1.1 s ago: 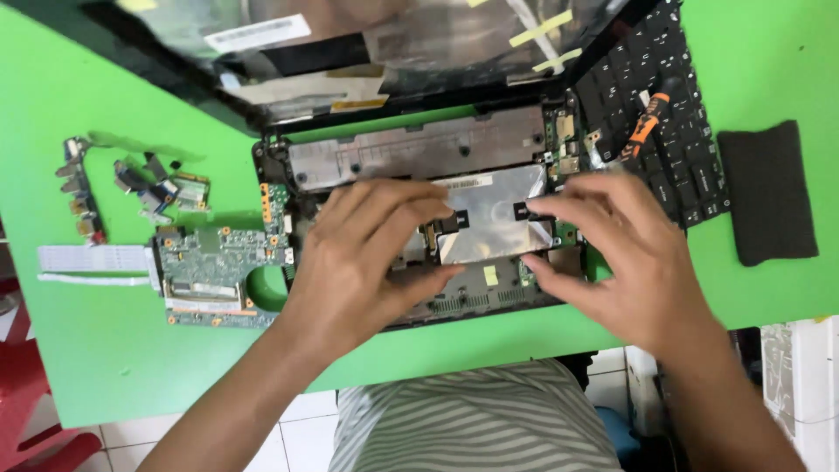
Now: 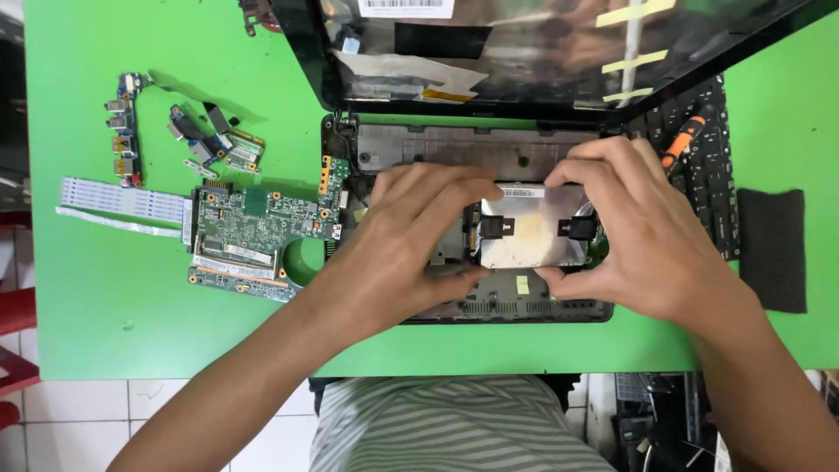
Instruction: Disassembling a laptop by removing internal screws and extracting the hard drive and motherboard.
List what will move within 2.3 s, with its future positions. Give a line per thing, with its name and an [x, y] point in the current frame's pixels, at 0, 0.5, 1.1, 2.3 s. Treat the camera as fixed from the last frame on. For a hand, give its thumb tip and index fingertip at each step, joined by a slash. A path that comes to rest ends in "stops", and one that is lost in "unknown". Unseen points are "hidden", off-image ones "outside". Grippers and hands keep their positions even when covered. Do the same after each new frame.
left hand: [484, 272]/[496, 199] [476, 266]/[498, 190] [473, 265]/[495, 185] [484, 280]/[539, 191]
right hand: [543, 274]/[555, 186] [543, 270]/[552, 183] [536, 264]/[553, 187] [555, 263]/[581, 192]

